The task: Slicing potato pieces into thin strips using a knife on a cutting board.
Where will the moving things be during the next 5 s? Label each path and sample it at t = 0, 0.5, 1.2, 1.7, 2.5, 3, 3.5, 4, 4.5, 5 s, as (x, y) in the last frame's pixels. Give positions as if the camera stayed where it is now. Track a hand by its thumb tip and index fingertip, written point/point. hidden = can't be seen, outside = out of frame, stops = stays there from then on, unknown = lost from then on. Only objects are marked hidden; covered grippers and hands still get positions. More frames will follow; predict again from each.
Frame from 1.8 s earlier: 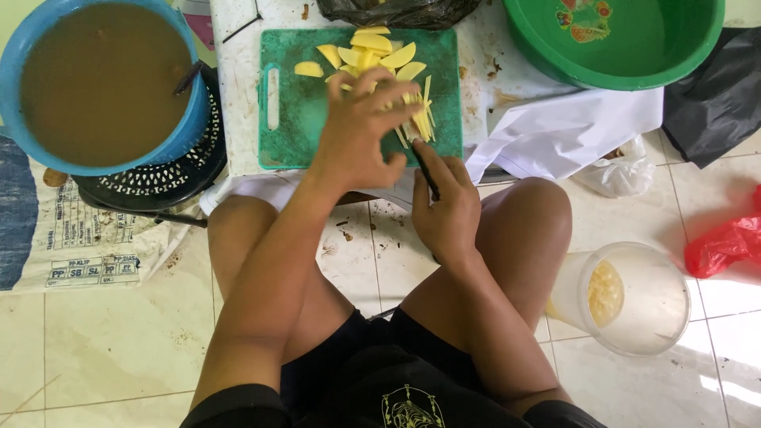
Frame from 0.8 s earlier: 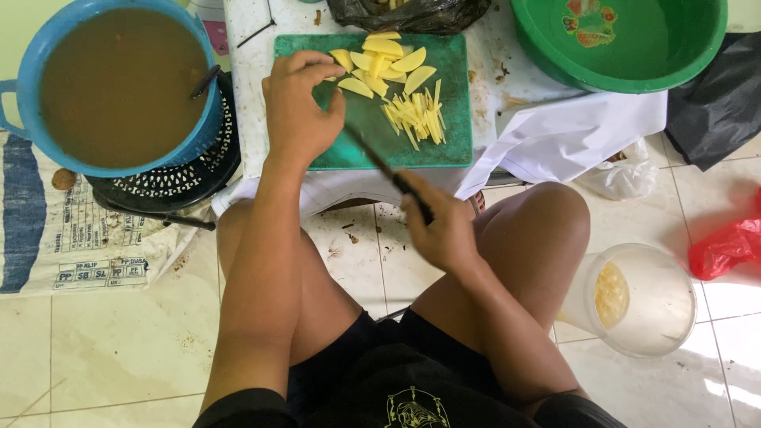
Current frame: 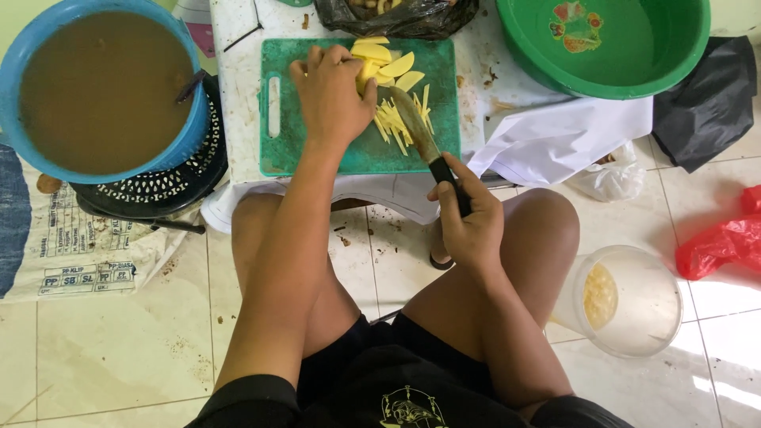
black-handled kitchen knife: (429, 150) (424, 148) (355, 150) (345, 144) (350, 167) (343, 157) (348, 161) (347, 166) (351, 152) (347, 165)
yellow potato slice: (366, 74) (354, 99) (336, 136) (336, 139) (336, 143) stops
left hand: (370, 80)/(359, 68) (345, 67)/(345, 63) (339, 144)/(338, 137) (335, 142)/(336, 142) (332, 149)/(333, 149) (330, 147)/(330, 148) (329, 151)/(330, 148) stops
right hand: (444, 190)/(445, 156) (440, 188)/(441, 154) (374, 190)/(363, 154) (373, 184)/(359, 148) (374, 207)/(352, 163) (366, 199)/(347, 154) (366, 208)/(355, 165) (366, 208)/(353, 163) (370, 201)/(359, 157) (360, 208)/(352, 164)

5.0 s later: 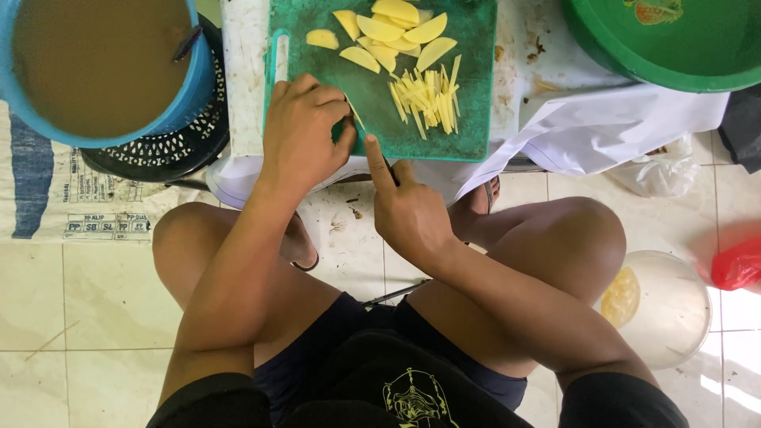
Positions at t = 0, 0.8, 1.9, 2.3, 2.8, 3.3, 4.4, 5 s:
black-handled kitchen knife: (370, 139) (378, 123) (363, 121) (373, 122) (363, 131) (357, 123) (441, 124) (441, 144)
pile of thin potato strips: (426, 99) (426, 99) (426, 99) (426, 99) (426, 99) (426, 99) (443, 99) (441, 101)
left hand: (348, 122)/(347, 119) (347, 122)/(348, 122) (349, 120)/(347, 118) (340, 120)/(339, 120) (339, 121)/(336, 120) (335, 119)/(339, 112) (397, 136)/(420, 116) (420, 143)/(438, 116)
right hand: (381, 188)/(375, 139) (393, 178)/(385, 127) (384, 178)/(373, 124) (392, 180)/(383, 129) (381, 185)/(372, 137) (381, 181)/(368, 128) (460, 173)/(439, 142) (450, 179)/(428, 147)

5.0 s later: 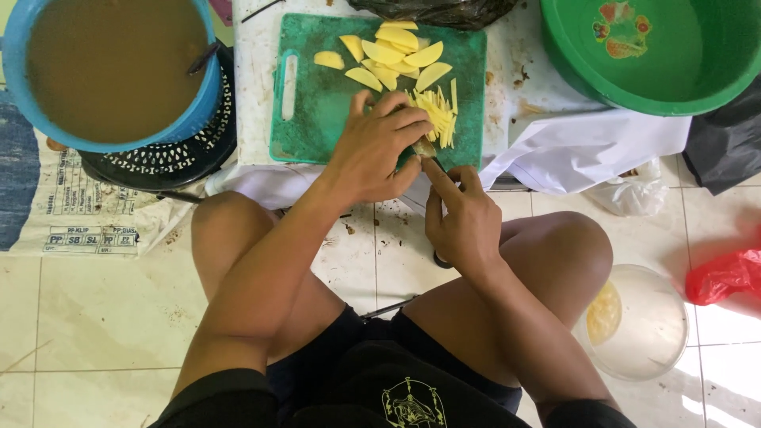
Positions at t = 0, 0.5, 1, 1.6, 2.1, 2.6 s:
black-handled kitchen knife: (433, 156) (469, 142) (474, 136) (423, 134) (401, 122) (394, 145)
half-moon potato slice: (364, 77) (364, 77) (364, 77) (362, 80) (343, 62) (304, 104)
pile of thin potato strips: (434, 117) (428, 111) (428, 111) (429, 109) (423, 105) (423, 105)
left hand: (415, 154)/(431, 131) (362, 80)/(355, 64) (363, 76)/(343, 62) (346, 85)/(353, 81) (347, 79)/(348, 75) (325, 105)/(328, 86)
right hand: (442, 188)/(422, 159) (467, 169)/(468, 128) (471, 162)/(472, 120) (439, 172)/(428, 143) (417, 162)/(403, 132) (413, 183)/(408, 147)

